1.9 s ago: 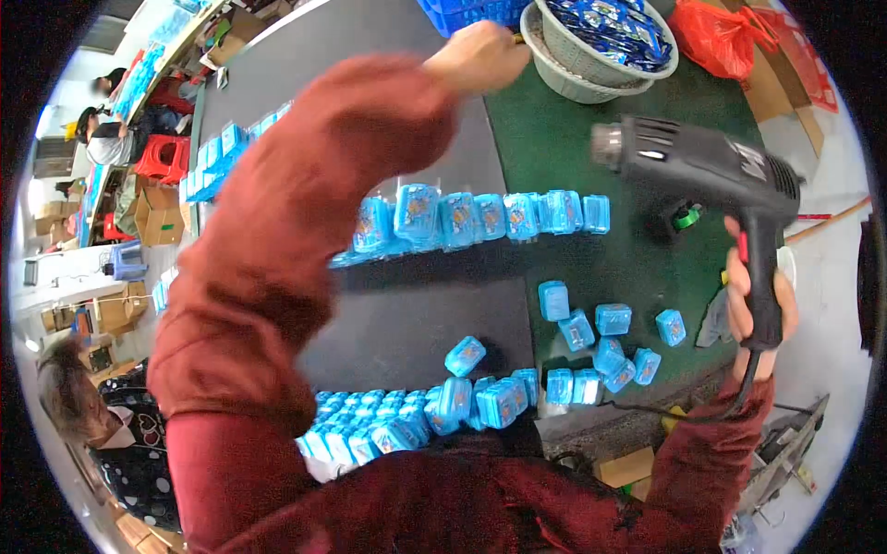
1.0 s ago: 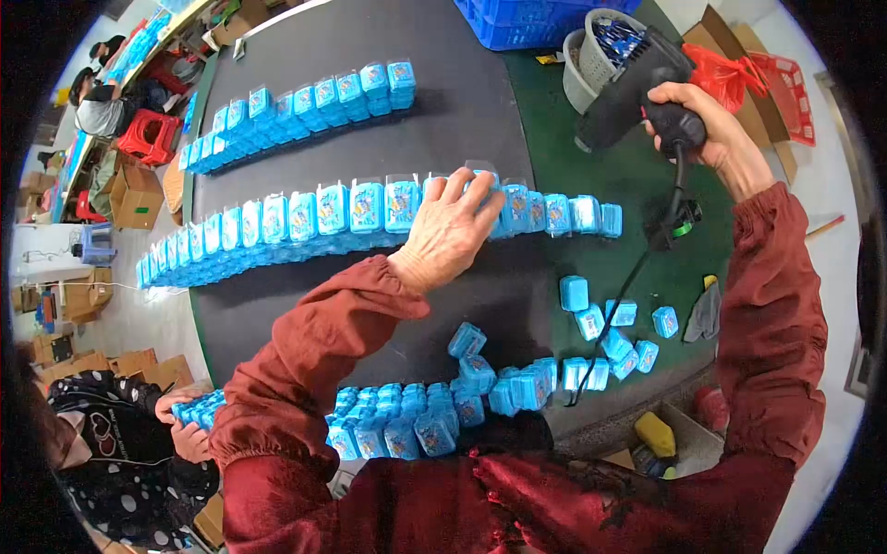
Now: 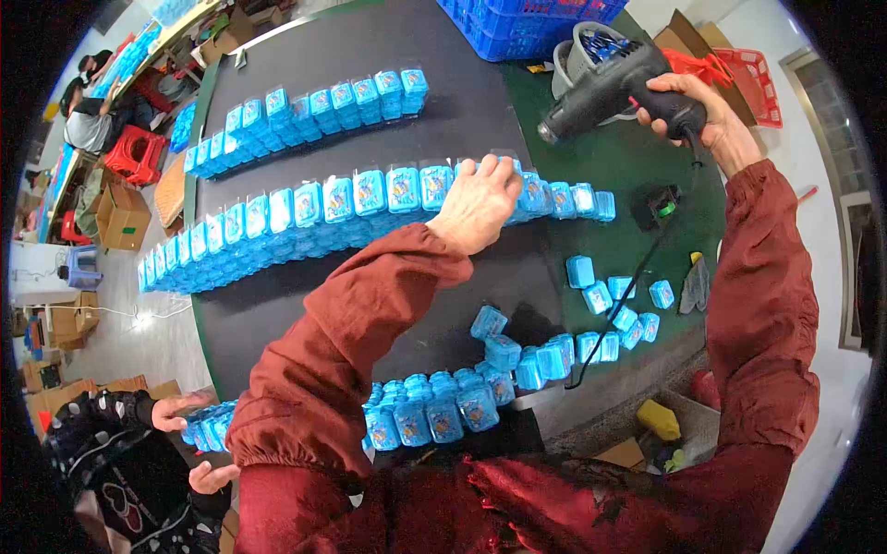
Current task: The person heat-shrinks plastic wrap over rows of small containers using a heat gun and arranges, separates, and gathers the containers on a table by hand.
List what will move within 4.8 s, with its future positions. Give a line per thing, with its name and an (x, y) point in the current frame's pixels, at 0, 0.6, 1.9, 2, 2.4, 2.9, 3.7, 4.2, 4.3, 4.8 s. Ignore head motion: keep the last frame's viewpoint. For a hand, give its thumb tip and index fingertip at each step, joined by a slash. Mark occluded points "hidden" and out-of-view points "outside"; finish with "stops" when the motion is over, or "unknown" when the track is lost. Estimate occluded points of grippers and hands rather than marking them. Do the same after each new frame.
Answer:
black heat gun: (617, 86) (601, 78) (532, 34) (561, 38) (628, 79) (837, 223) (710, 161) (794, 389) (793, 403) (774, 429)
left hand: (502, 201)/(512, 182) (483, 213)/(506, 190) (468, 222)/(491, 196) (474, 223)/(496, 196) (489, 208)/(498, 185) (485, 226)/(507, 202) (560, 283)/(575, 227) (576, 470)/(586, 457) (570, 475)/(578, 463) (573, 454)/(571, 452)
right hand: (661, 82)/(649, 99) (605, 70)/(603, 81) (577, 41)/(570, 60) (578, 41)/(574, 59) (696, 100)/(672, 109) (864, 319)/(837, 306) (732, 144)/(695, 146) (798, 374)/(787, 355) (794, 402)/(786, 382) (764, 465)/(761, 442)

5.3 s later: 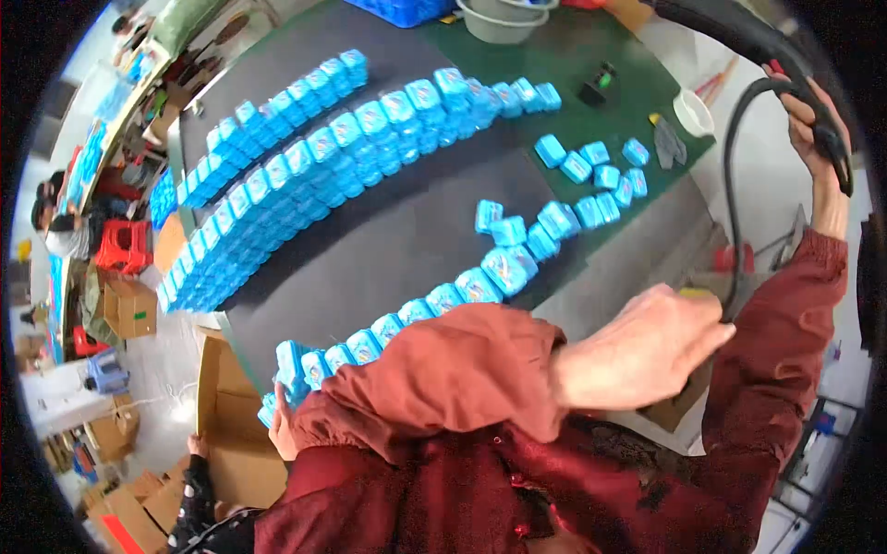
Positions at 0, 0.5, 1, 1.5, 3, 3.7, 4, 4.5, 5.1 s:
black heat gun: (755, 35) outside outside outside outside (412, 0) (430, 0) (356, 32) (367, 33)
left hand: (718, 333)/(688, 343) (478, 212)/(467, 205) (389, 141)/(389, 112) (384, 136)/(388, 107) (385, 137)/(395, 112) (399, 111)/(405, 88) (440, 102)/(443, 83) (370, 125)/(371, 106) (343, 160)/(342, 142)
right hand: (806, 86)/(776, 74) outside outside outside outside outside outside outside/(391, 11) outside/(394, 11)

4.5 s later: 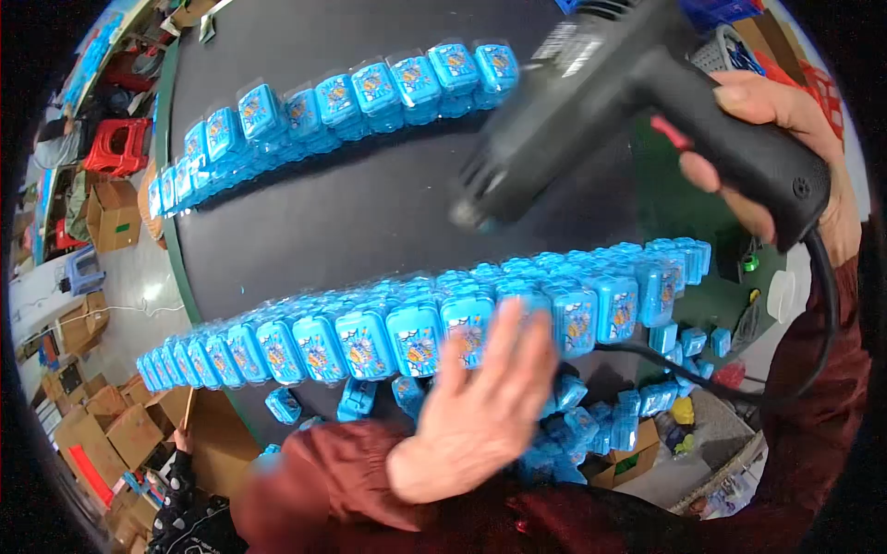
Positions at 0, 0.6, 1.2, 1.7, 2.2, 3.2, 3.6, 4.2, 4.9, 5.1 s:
black heat gun: (589, 90) (611, 116) (667, 107) (742, 115) (461, 345) outside (123, 304) (66, 374) (203, 236) (133, 462)
small blue plastic container: hidden hidden hidden hidden hidden hidden hidden (147, 401) (147, 391) (182, 404)
left hand: (527, 388)/(542, 340) (446, 372)/(454, 343) (443, 363)/(450, 334) (445, 371)/(457, 344) (328, 401)/(294, 378) (326, 416)/(308, 399) (256, 403)/(232, 392) (237, 428)/(209, 422) (167, 391)/(139, 386) (199, 406)/(152, 399)
right hand: (733, 111)/(697, 122) (753, 137)/(711, 144) (790, 132)/(749, 126) unknown

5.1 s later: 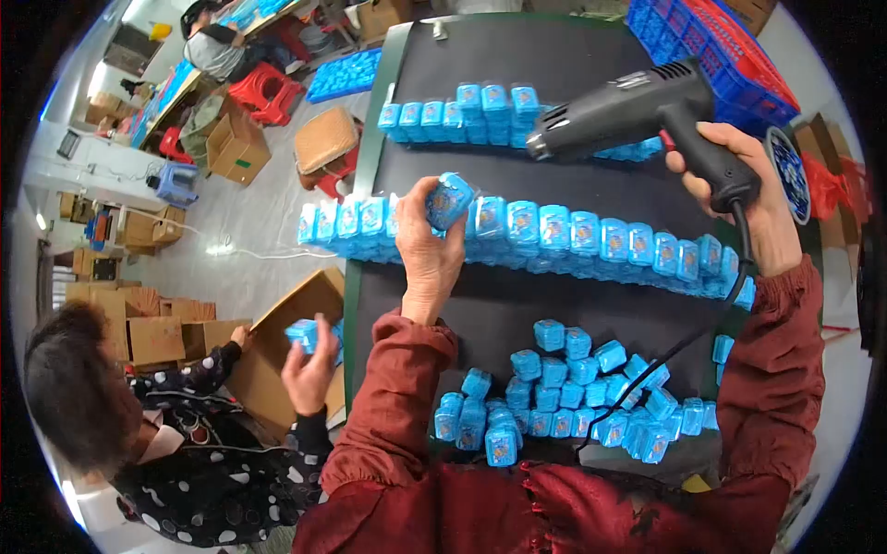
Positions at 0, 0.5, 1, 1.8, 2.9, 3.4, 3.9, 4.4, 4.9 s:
black heat gun: (638, 111) (679, 102) (711, 119) (711, 133) (790, 240) (814, 288) (842, 388) (820, 443) (768, 421)
small blue plastic container: (448, 201) (505, 175) (520, 167) (485, 360) (485, 360) hidden hidden hidden hidden
small blue plastic container: hidden hidden (402, 214) (392, 209) (429, 312) (455, 357) hidden hidden hidden
small blue plastic container: hidden hidden hidden hidden (657, 443) (657, 443) (657, 443) (601, 415) (490, 383)
left hand: (454, 215)/(427, 181) (514, 192)/(492, 156) (505, 159)/(521, 161) (394, 224)/(366, 193) (427, 323)/(410, 300) (518, 374)/(528, 357) (649, 497)/(662, 489) (610, 435)/(627, 419) (510, 405)/(517, 393)
right hand: (709, 121)/(679, 135) (750, 141)/(719, 138) (786, 182)/(755, 174) (767, 187)/(739, 186) (820, 320)/(802, 294) (829, 359)/(814, 337) (831, 424)/(828, 385) (787, 509)/(795, 468) (740, 489)/(743, 439)

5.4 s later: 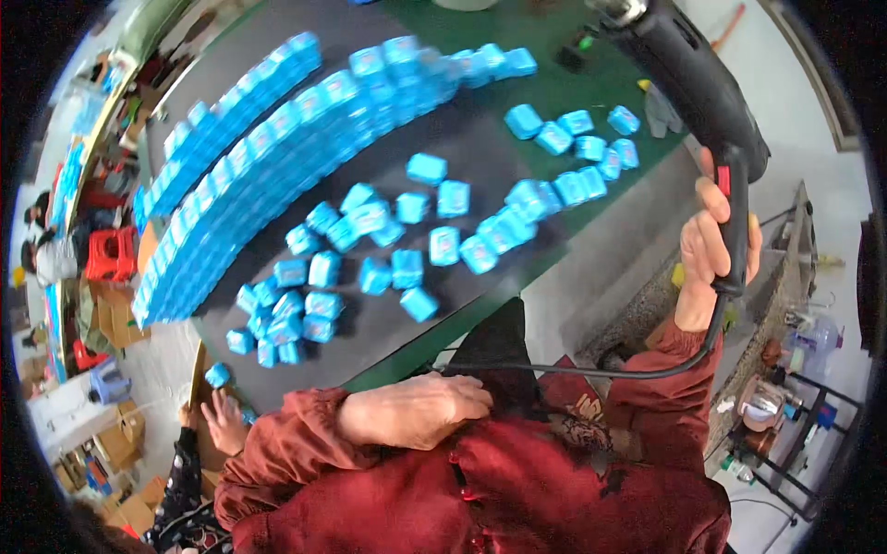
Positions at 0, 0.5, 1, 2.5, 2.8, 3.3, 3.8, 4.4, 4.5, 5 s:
black heat gun: (693, 86) (758, 203) (724, 169) (689, 196) (697, 196) (702, 165) (696, 164) (688, 152) (691, 156) (684, 185)
small blue plastic container: (624, 120) (625, 119) (517, 118) hidden hidden hidden hidden hidden hidden hidden
small blue plastic container: (524, 120) (524, 120) (505, 108) (514, 110) (516, 110) (407, 199) stops
small blue plastic container: (554, 137) (554, 137) (524, 136) hidden hidden hidden hidden hidden hidden hidden
small blue plastic container: hidden hidden hidden (512, 191) (512, 191) (503, 176) (490, 155) hidden hidden hidden
small blue plastic container: hidden hidden hidden hidden hidden hidden (544, 237) (544, 237) (534, 232) (372, 292)
left hand: (463, 432)/(474, 423) (659, 161)/(661, 134) (559, 136)/(550, 124) (528, 110)/(530, 87) (533, 118)/(533, 96) (553, 205)/(573, 185) (494, 174)/(500, 131) (566, 263)/(573, 243) (536, 253)/(545, 228) (399, 290)/(385, 264)
right hand: (753, 217)/(705, 148) (756, 250)/(747, 220) (722, 214)/(708, 184) (668, 242)/(672, 204) (685, 243)/(680, 207) (698, 216)/(686, 180) (698, 221)/(682, 181) (700, 213)/(680, 176) (702, 219)/(683, 182) (701, 254)/(677, 214)

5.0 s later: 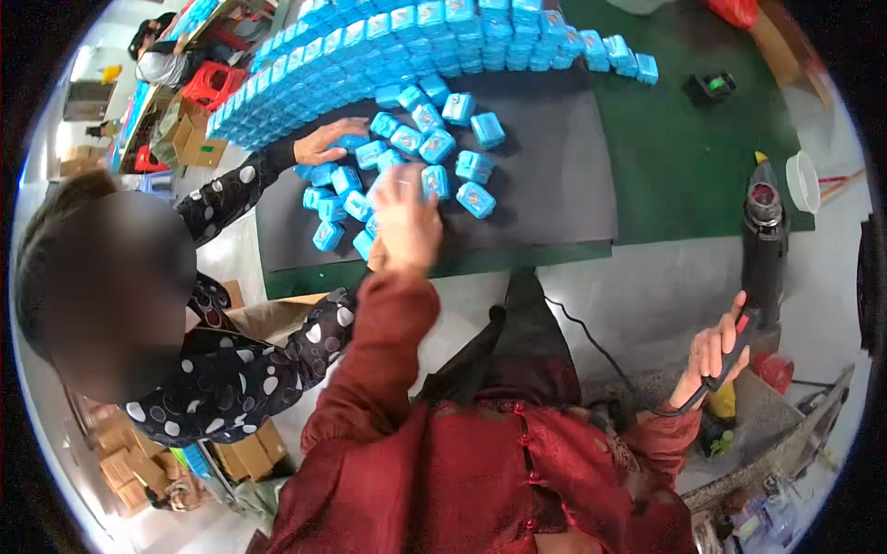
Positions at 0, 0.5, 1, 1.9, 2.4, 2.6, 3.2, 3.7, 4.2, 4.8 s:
black heat gun: (764, 263) (776, 217) (816, 117) (834, 200) (837, 238) (808, 219) (778, 155) (769, 135) (761, 151) (743, 163)
small blue plastic container: hidden hidden (591, 171) (591, 171) (602, 167) (639, 177) (587, 129) (454, 134) (428, 133) hidden
small blue plastic container: hidden hidden hidden (486, 131) (486, 131) (486, 131) (486, 131) (486, 131) (486, 131) (503, 81)
left hand: (433, 201)/(429, 165) (568, 207)/(574, 183) (695, 249)/(703, 221) (749, 337)/(772, 314) (606, 184)/(583, 162) (633, 192)/(637, 157) (588, 154)/(583, 124) (434, 128)/(457, 135) (420, 143)/(407, 136) (508, 93)/(489, 69)
right hand: (745, 348)/(743, 291) (777, 317)/(764, 254) (840, 240)/(814, 168) unknown

